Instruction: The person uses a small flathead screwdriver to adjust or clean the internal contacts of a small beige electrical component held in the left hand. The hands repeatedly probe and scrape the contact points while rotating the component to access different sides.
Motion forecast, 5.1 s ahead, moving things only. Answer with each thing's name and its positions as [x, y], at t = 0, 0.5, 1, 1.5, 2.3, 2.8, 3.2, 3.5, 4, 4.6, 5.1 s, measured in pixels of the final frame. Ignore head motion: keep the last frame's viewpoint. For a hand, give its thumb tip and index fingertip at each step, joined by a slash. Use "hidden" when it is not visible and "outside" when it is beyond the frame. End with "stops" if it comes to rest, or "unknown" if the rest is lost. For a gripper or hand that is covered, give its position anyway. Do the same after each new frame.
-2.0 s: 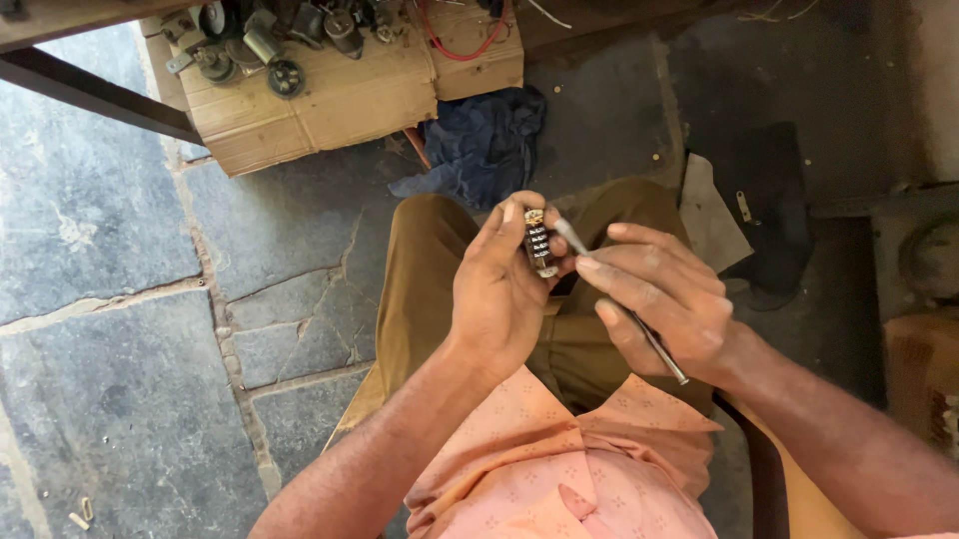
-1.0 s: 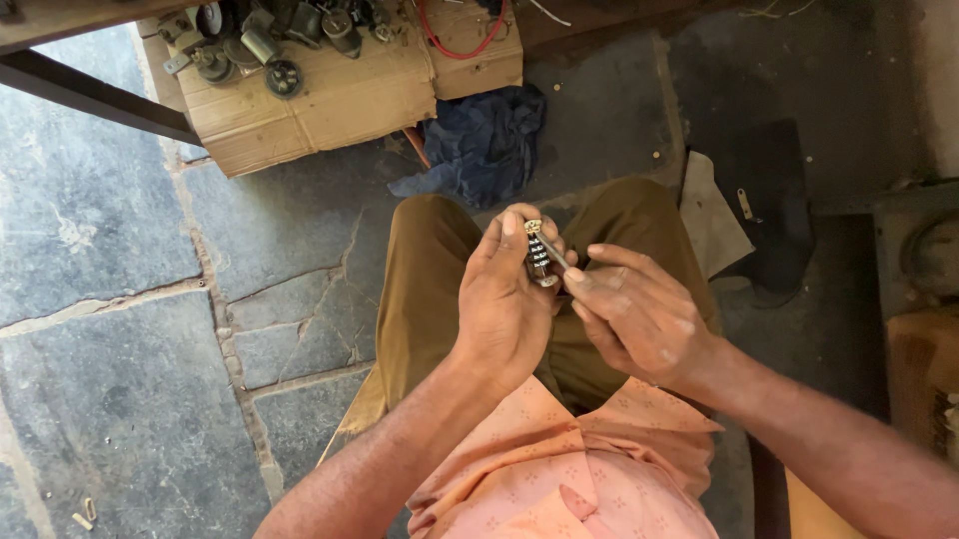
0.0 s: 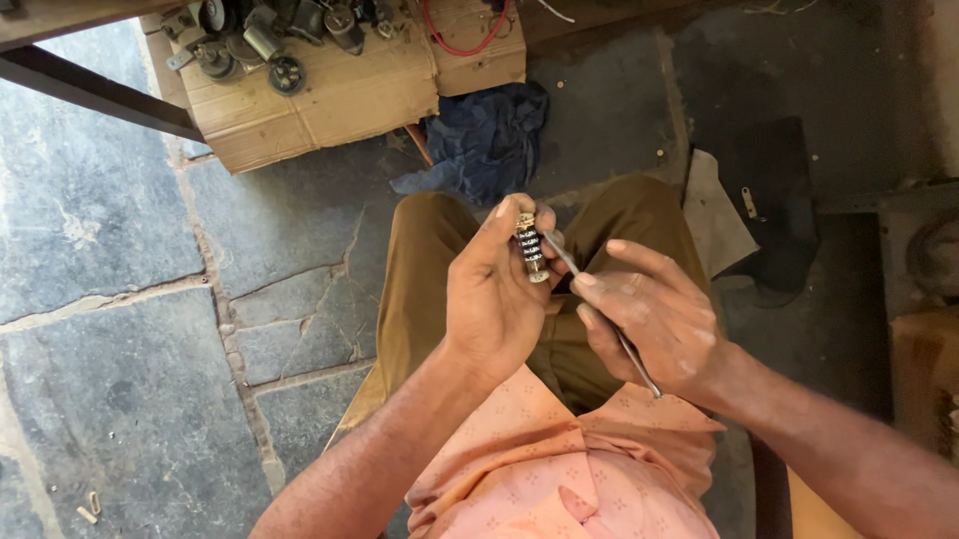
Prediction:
small beige counter with black number wheels: [530, 247] [534, 259] [530, 264] [535, 263] [539, 253] [537, 251] [548, 247] [538, 249] [515, 254] [522, 264] [523, 266]
thin metal flathead screwdriver: [601, 313] [596, 315] [580, 304] [580, 303] [617, 282] [603, 306] [599, 292] [604, 299] [599, 309] [589, 316] [585, 306]
left hand: [499, 204]/[522, 213] [516, 222]/[525, 228] [510, 225]/[521, 233] [514, 222]/[523, 232] [512, 209]/[547, 215] [502, 207]/[540, 213] [515, 208]/[545, 216] [512, 206]/[542, 217] [495, 215]/[519, 216] [509, 213]/[530, 235] [513, 213]/[531, 236]
right hand: [584, 302]/[585, 283] [579, 310]/[577, 289] [569, 307]/[564, 283] [569, 305]/[570, 282] [591, 278]/[598, 252] [586, 300]/[584, 280] [584, 296]/[587, 273] [584, 309]/[593, 284] [577, 303]/[587, 278] [566, 317]/[565, 289] [566, 315]/[567, 290]

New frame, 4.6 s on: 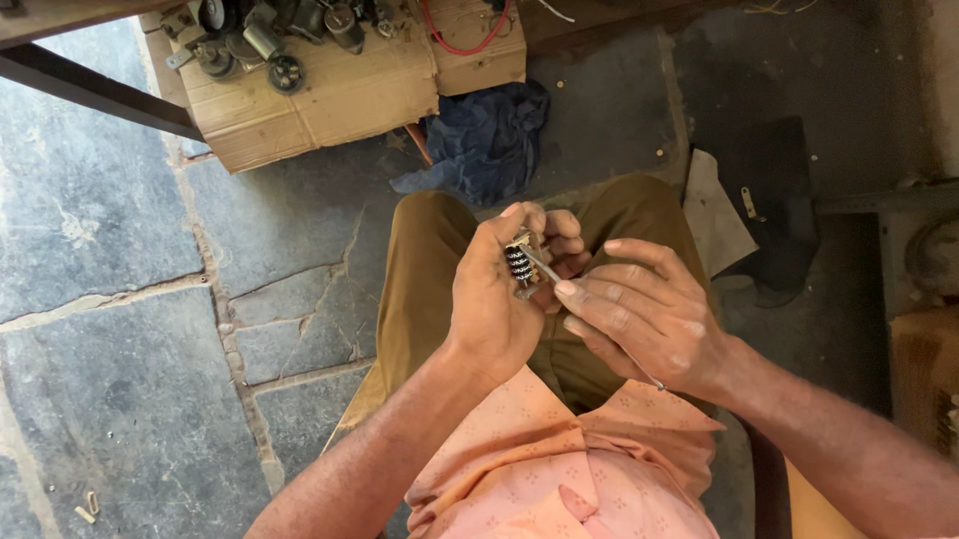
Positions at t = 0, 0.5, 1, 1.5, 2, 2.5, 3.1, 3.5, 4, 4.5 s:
small beige counter with black number wheels: [523, 262] [524, 264] [522, 267] [527, 261] [530, 259] [614, 316] [670, 397] [662, 401] [598, 280] [533, 259]
thin metal flathead screwdriver: [590, 314] [587, 304] [574, 310] [583, 316] [590, 300] [653, 338] [700, 422] [703, 429] [641, 301] [625, 327]
left hand: [511, 211]/[531, 233] [515, 211]/[533, 234] [509, 214]/[521, 237] [504, 216]/[522, 225] [503, 211]/[529, 227] [609, 319]/[624, 282] [666, 401]/[680, 378] [657, 400]/[672, 385] [586, 279]/[603, 255] [520, 219]/[542, 217]
right hand: [568, 315]/[566, 287] [567, 314]/[568, 288] [563, 319]/[547, 286] [563, 314]/[573, 294] [563, 307]/[564, 276] [630, 338]/[636, 307] [674, 413]/[677, 395] [662, 412]/[667, 399] [604, 297]/[615, 276] [603, 323]/[616, 293]

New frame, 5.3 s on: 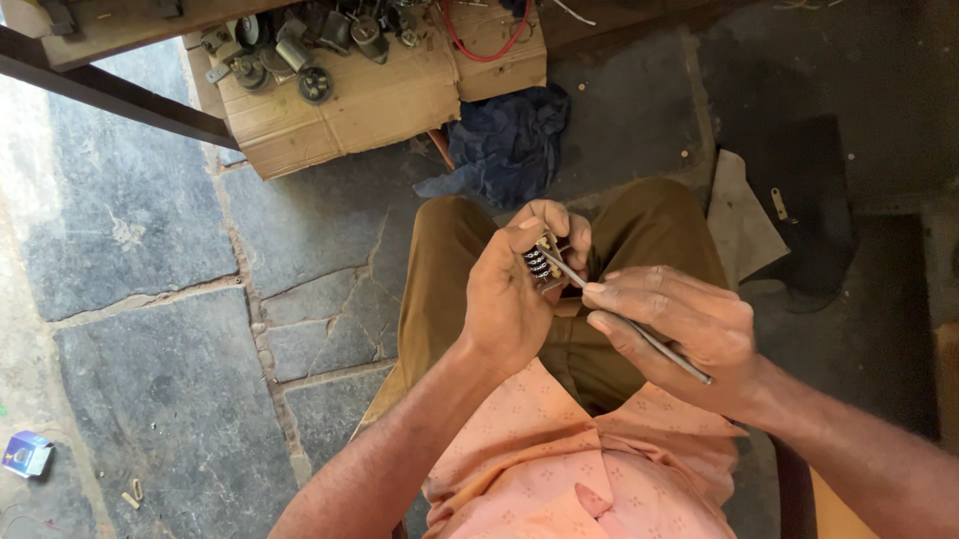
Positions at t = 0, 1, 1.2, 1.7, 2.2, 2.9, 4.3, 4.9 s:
small beige counter with black number wheels: [544, 262] [554, 259] [553, 252] [609, 250] [616, 240] [596, 268] [603, 243] [560, 240]
thin metal flathead screwdriver: [623, 314] [629, 308] [648, 275] [648, 253] [656, 249] [640, 265] [655, 266] [673, 288]
left hand: [530, 224]/[555, 234] [518, 212]/[558, 225] [525, 214]/[562, 200] [583, 239]/[607, 223] [587, 242]/[602, 223] [581, 236]/[578, 241] [593, 250]/[599, 211] [520, 208]/[577, 196]
right hand: [595, 312]/[596, 288] [604, 302]/[603, 277] [615, 287]/[620, 257] [603, 265]/[622, 235] [610, 255]/[627, 234] [592, 291]/[606, 264] [616, 259]/[596, 242] [638, 265]/[635, 231]

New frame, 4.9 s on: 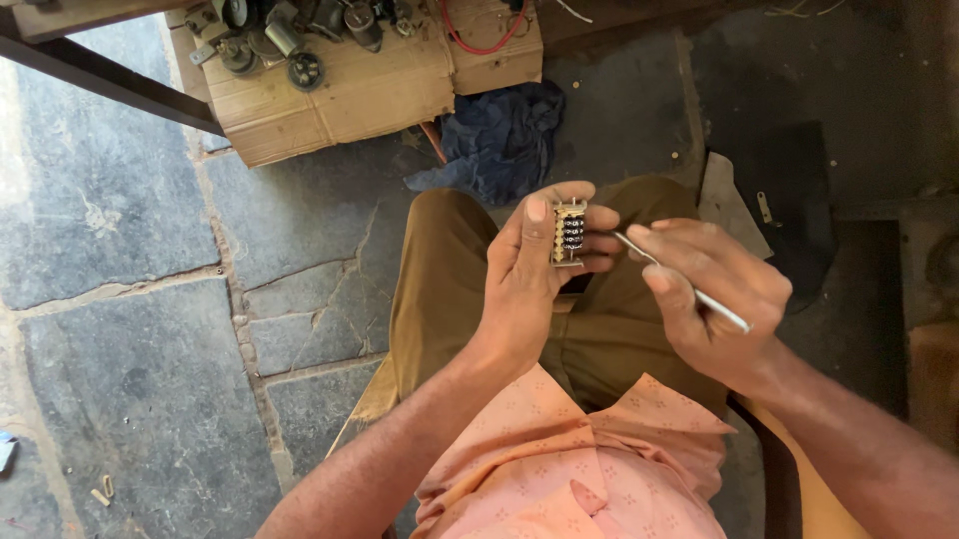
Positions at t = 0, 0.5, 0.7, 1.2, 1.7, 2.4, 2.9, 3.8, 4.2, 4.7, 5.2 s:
small beige counter with black number wheels: [568, 234] [554, 224] [559, 226] [556, 227] [551, 231] [544, 232] [557, 234] [627, 234] [624, 233] [631, 239] [630, 244]
thin metal flathead screwdriver: [682, 283] [635, 291] [640, 288] [622, 293] [609, 294] [644, 281] [661, 290] [676, 242] [671, 240] [691, 245] [694, 243]
left hand: [530, 200]/[584, 190] [529, 192]/[573, 182] [533, 196]/[577, 185] [531, 190]/[575, 190] [518, 189]/[569, 192] [516, 188]/[559, 196] [533, 195]/[565, 195] [601, 247]/[623, 195] [601, 251]/[621, 201] [614, 255]/[626, 215] [617, 258]/[625, 221]
right hand: [648, 259]/[645, 226] [618, 294]/[620, 265] [622, 289]/[621, 258] [598, 301]/[594, 268] [583, 312]/[585, 269] [613, 308]/[616, 260] [644, 326]/[628, 270] [632, 248]/[624, 230] [622, 257]/[618, 232] [624, 258]/[634, 249] [613, 261]/[647, 262]

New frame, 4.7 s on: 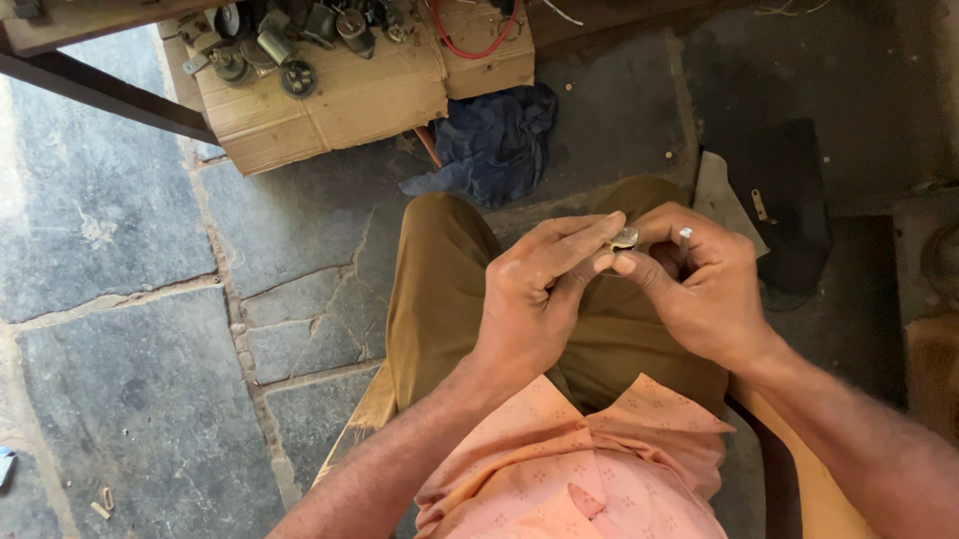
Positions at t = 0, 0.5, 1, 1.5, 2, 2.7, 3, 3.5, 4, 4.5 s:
small beige counter with black number wheels: [623, 241] [622, 246] [538, 245] [524, 232] [528, 239] [526, 243] [526, 245] [523, 244] [530, 245] [531, 242]
thin metal flathead screwdriver: [683, 246] [686, 244] [693, 261] [667, 289] [618, 294] [588, 303] [568, 309] [562, 307] [611, 299] [590, 299]
left hand: [606, 258]/[616, 217] [609, 260]/[617, 223] [513, 197]/[558, 192] [488, 190]/[551, 186] [488, 194]/[552, 203] [494, 194]/[536, 219] [493, 197]/[533, 223] [492, 199]/[532, 219] [497, 198]/[548, 220] [497, 195]/[546, 218]
right hand: [617, 259]/[627, 250] [606, 263]/[640, 263] [657, 257]/[629, 250] [656, 325]/[659, 275] [612, 341]/[611, 287] [574, 352]/[582, 295] [551, 350]/[562, 299] [545, 353]/[556, 298] [607, 335]/[603, 282] [579, 343]/[584, 292]

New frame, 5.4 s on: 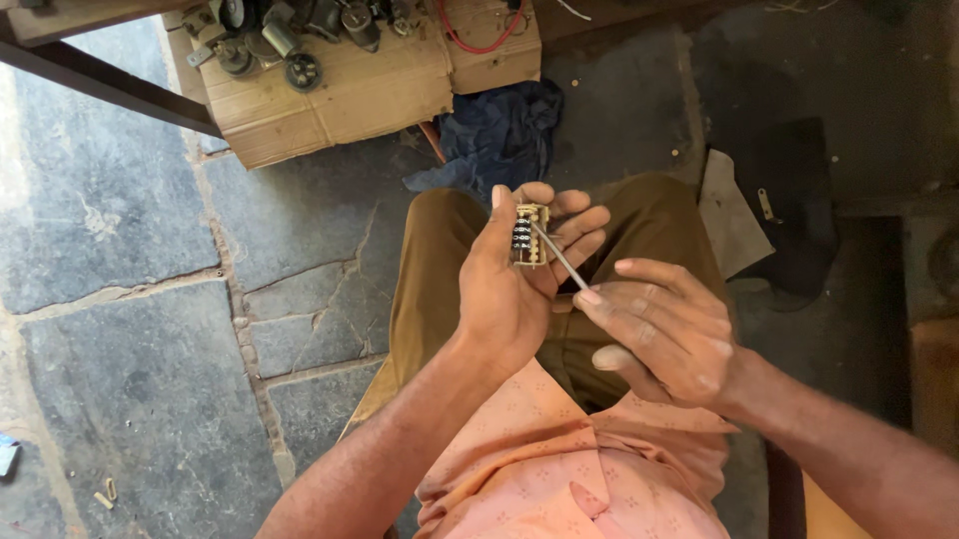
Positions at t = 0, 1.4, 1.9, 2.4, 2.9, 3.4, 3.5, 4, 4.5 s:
small beige counter with black number wheels: [529, 235] [532, 232] [545, 240] [552, 252] [572, 257] [528, 241] stops
thin metal flathead screwdriver: [593, 299] [612, 278] [610, 272] [614, 273] [649, 264] [643, 272] [653, 266] [635, 265] [650, 241]
left hand: [495, 193]/[547, 198] [497, 187]/[552, 205] [520, 200]/[570, 215] [518, 204]/[569, 222] [551, 219]/[578, 224] [448, 184]/[559, 210] [451, 182]/[561, 215] [479, 180]/[556, 211] [508, 190]/[554, 207]
right hand: [593, 347]/[596, 299] [613, 298]/[596, 257] [614, 273]/[590, 288] [606, 276]/[594, 284] [640, 266]/[622, 264] [627, 274]/[629, 243] [637, 270]/[644, 231] [626, 276]/[623, 250] [612, 301]/[642, 228]

